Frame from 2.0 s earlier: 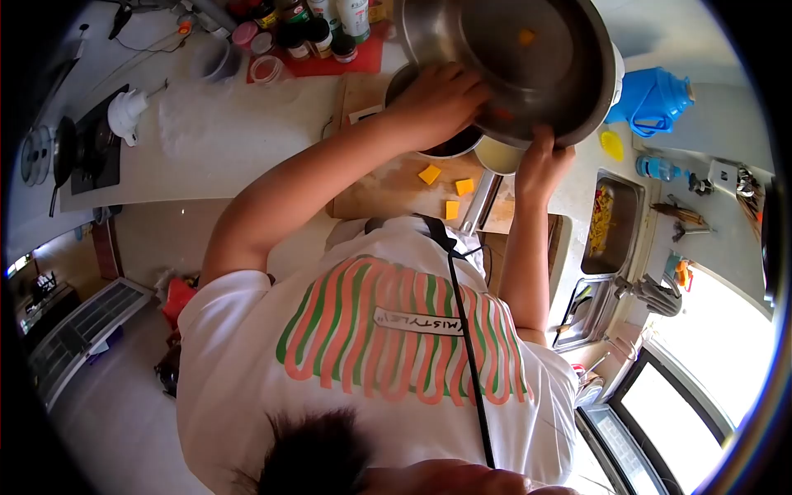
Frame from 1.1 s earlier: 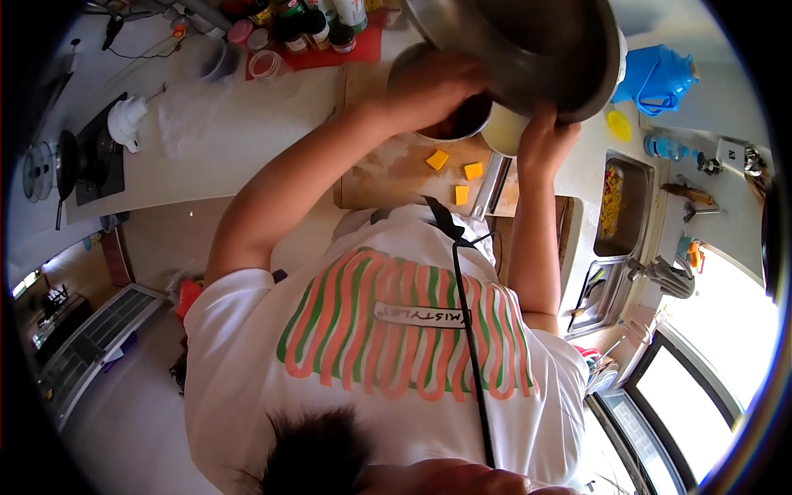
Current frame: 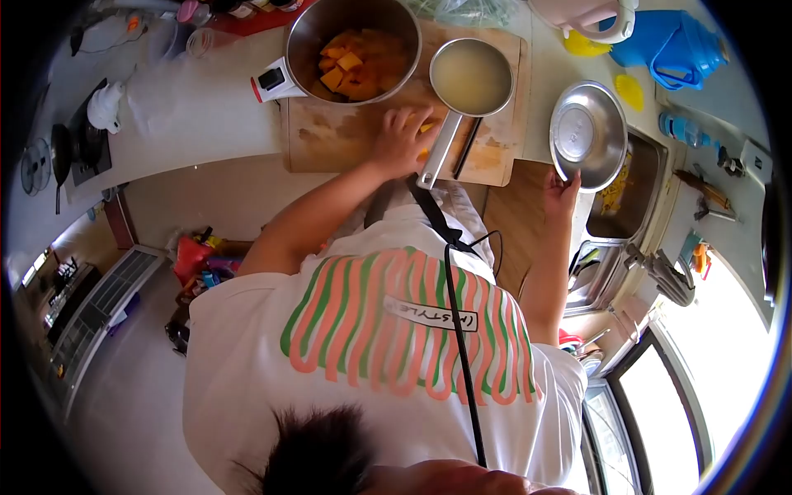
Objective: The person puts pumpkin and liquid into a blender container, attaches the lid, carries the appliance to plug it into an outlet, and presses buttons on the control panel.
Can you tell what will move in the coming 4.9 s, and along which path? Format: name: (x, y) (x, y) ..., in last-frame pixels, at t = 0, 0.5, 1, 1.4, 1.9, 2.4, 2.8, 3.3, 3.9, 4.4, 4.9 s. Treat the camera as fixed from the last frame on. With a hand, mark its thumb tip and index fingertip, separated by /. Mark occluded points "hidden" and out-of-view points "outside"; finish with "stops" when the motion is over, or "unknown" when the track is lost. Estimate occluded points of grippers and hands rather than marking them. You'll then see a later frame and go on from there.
small steel saucepan: (471, 78) (471, 78) (471, 78) (471, 78) (471, 78) (471, 78) (460, 89) (462, 80) (464, 75) (470, 77) (495, 94)
pair of black chopsticks: (468, 146) (468, 146) (468, 146) (473, 146) (553, 140) (357, 72) (403, 33) (487, 33) (525, 90) (530, 100) (578, 126)
handful of pumpkin cubes: (424, 129) (415, 134) (392, 145) (362, 162) hidden hidden hidden hidden hidden hidden hidden
left hand: (429, 149)/(433, 130) (424, 145)/(423, 136) (418, 152)/(412, 151) (377, 128)/(363, 143) (375, 136)/(377, 132) (433, 146)/(428, 144) (449, 145)/(444, 156) (442, 138)/(437, 148) (446, 120)/(440, 138) (449, 117)/(440, 138) (447, 149)/(435, 178)
right hand: (577, 173)/(564, 169) (474, 143)/(469, 148) (479, 150)/(474, 135) (475, 165)/(467, 155) (546, 169)/(556, 162) (343, 66)/(335, 66) (353, 30)/(358, 28) (553, 10)/(537, 10) (523, 82)/(514, 80) (537, 86)/(526, 87) (590, 115)/(573, 108)

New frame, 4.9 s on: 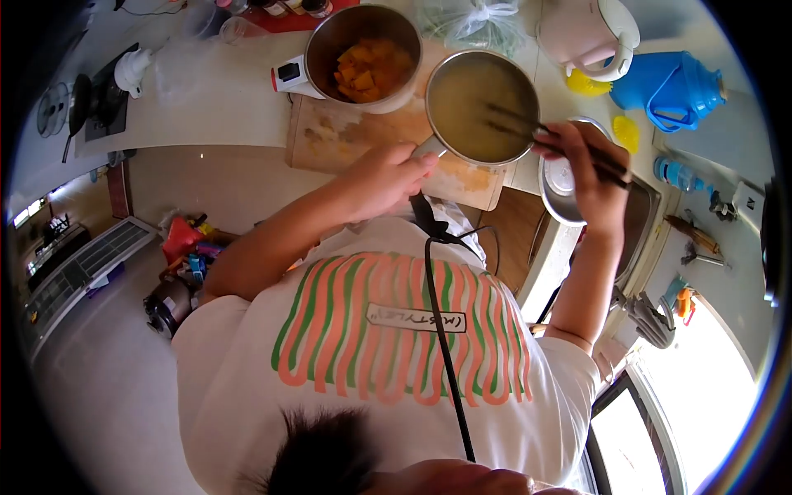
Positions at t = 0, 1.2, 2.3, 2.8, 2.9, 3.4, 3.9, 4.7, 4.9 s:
small steel saucepan: (481, 106) (279, 7) (295, 5) (301, 3) (306, 3) (314, 3) (334, 9) (341, 15) (345, 19)
pair of black chopsticks: (557, 144) outside (473, 42) (472, 46) (457, 38) (403, 4) outside outside (423, 6)
left hand: (435, 154)/(421, 179) (244, 69)/(239, 96) (250, 59)/(240, 77) (254, 58)/(238, 74) (256, 57)/(239, 73) (258, 54)/(237, 70) (273, 61)/(255, 70) (281, 64)/(264, 71) (283, 66)/(267, 70)
right hand: (567, 131)/(553, 126) outside (554, 69)/(522, 49) (547, 79)/(520, 58) (526, 60)/(504, 42) outside outside outside outside

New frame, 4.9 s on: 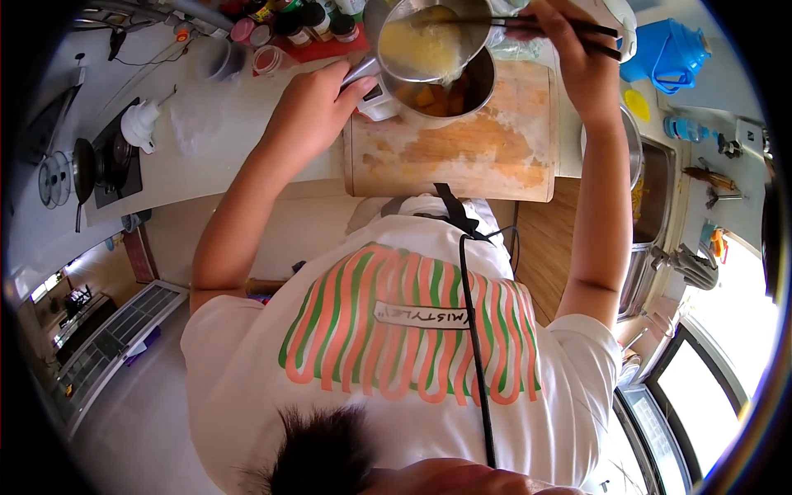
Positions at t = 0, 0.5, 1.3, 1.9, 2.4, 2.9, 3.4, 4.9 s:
small steel saucepan: (432, 33) (419, 41) (406, 48) (410, 46) (417, 49) (408, 47) (396, 43) (376, 28)
pair of black chopsticks: (526, 25) (556, 35) (545, 69) (552, 97) (573, 102) (544, 108) (481, 64) (498, 74)
left hand: (371, 82)/(346, 89) (368, 77)/(345, 74) (361, 85)/(337, 82) (361, 86)/(340, 76) (358, 82)/(347, 67) (357, 83)/(344, 65) (356, 83)/(353, 83) (340, 90)/(353, 89)
right hand: (541, 4)/(527, 14) (526, 14)/(516, 19) (531, 54)/(522, 51) (550, 88)/(535, 77) (565, 85)/(548, 75) (552, 98)/(540, 86) (469, 52)/(468, 56) (482, 58)/(482, 56)

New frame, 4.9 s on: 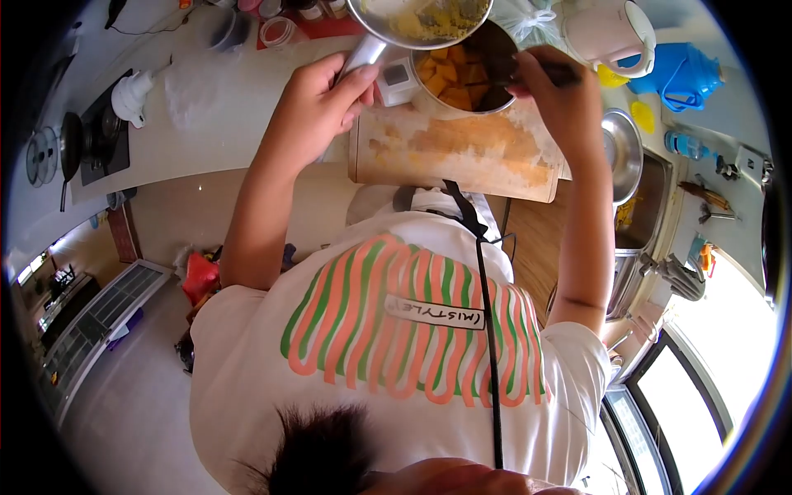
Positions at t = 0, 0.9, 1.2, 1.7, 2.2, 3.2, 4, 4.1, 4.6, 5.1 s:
small steel saucepan: (420, 10) (677, 214) (677, 252) (679, 252) (676, 257) (676, 235) (679, 244) (680, 239) (652, 164) (524, 45)
pair of black chopsticks: (535, 77) (642, 289) (650, 281) hidden hidden hidden (705, 306) (705, 273) (710, 191) (610, 68)
left hand: (373, 71)/(384, 71) (648, 224)/(639, 227) (661, 256)/(652, 259) (664, 257)/(657, 258) (663, 262)/(655, 262) (662, 245)/(656, 246) (668, 249)/(655, 257) (668, 250)/(652, 256) (607, 215)/(587, 224) (455, 104)/(442, 123)
right hand: (522, 59)/(519, 56) (653, 305)/(653, 293) (657, 277)/(654, 275) (644, 267)/(643, 266) (642, 273)/(642, 265) (645, 272)/(647, 268) (716, 314)/(710, 303) (720, 284)/(714, 277) (710, 177)/(701, 163) (639, 76)/(621, 59)

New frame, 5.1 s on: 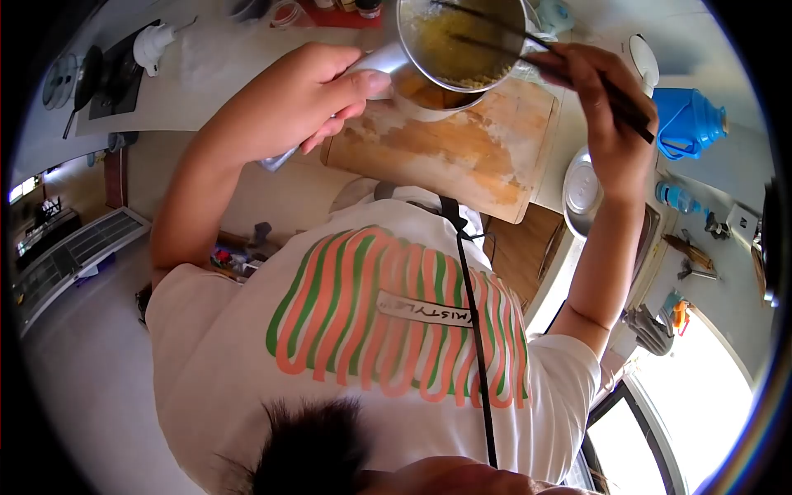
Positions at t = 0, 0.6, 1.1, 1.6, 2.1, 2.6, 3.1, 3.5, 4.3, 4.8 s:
small steel saucepan: (460, 33) (424, 20) (412, 24) (422, 26) (427, 29) (432, 34) (436, 37) (415, 33) (385, 25) (361, 24)
pair of black chopsticks: (551, 57) (548, 46) (526, 49) (503, 59) (527, 70) (511, 69) (567, 94) (545, 94) (493, 74) (495, 55)
left hand: (381, 79)/(376, 100) (356, 55)/(343, 72) (353, 54)/(333, 77) (359, 62)/(351, 73) (367, 68)/(348, 74) (370, 71)/(358, 66) (369, 80)/(360, 59) (369, 76)/(357, 63) (347, 62)/(351, 58) (322, 58)/(342, 63)
right hand: (582, 64)/(565, 50) (547, 37)/(532, 20) (526, 46)/(515, 35) (537, 65)/(520, 57) (548, 78)/(530, 66) (556, 84)/(537, 72) (586, 99)/(570, 76) (544, 85)/(530, 72) (480, 62)/(482, 62) (477, 41)/(472, 39)

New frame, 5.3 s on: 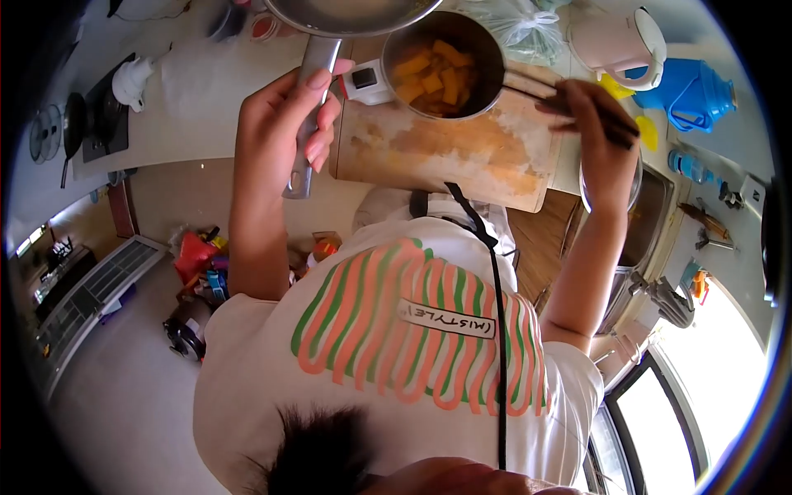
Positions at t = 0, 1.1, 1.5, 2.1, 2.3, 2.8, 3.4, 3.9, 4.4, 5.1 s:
small steel saucepan: (350, 6) (677, 271) (670, 277) (670, 285) (669, 286) (672, 284) (679, 260) (673, 274) (680, 229) (530, 70)
pair of black chopsticks: (572, 105) hidden hidden hidden hidden hidden (646, 302) (675, 315) (710, 286) (597, 209)
metal faucet handle: hidden (643, 285) (638, 287) (637, 287) (638, 287) (638, 288) (654, 300) hidden hidden hidden
left hand: (322, 72)/(347, 69) (658, 278)/(649, 278) (655, 283)/(647, 280) (658, 290)/(649, 287) (658, 291)/(649, 289) (657, 285)/(650, 285) (662, 270)/(652, 266) (660, 280)/(648, 277) (641, 275)/(625, 263) (434, 160)/(433, 131)
right hand: (574, 90)/(561, 85) (640, 278)/(642, 279) (633, 285)/(632, 282) (632, 285)/(631, 282) (633, 286)/(632, 282) (633, 287)/(632, 282) (646, 304)/(648, 300) (689, 342)/(683, 329) (726, 307)/(717, 288) (610, 252)/(619, 236)

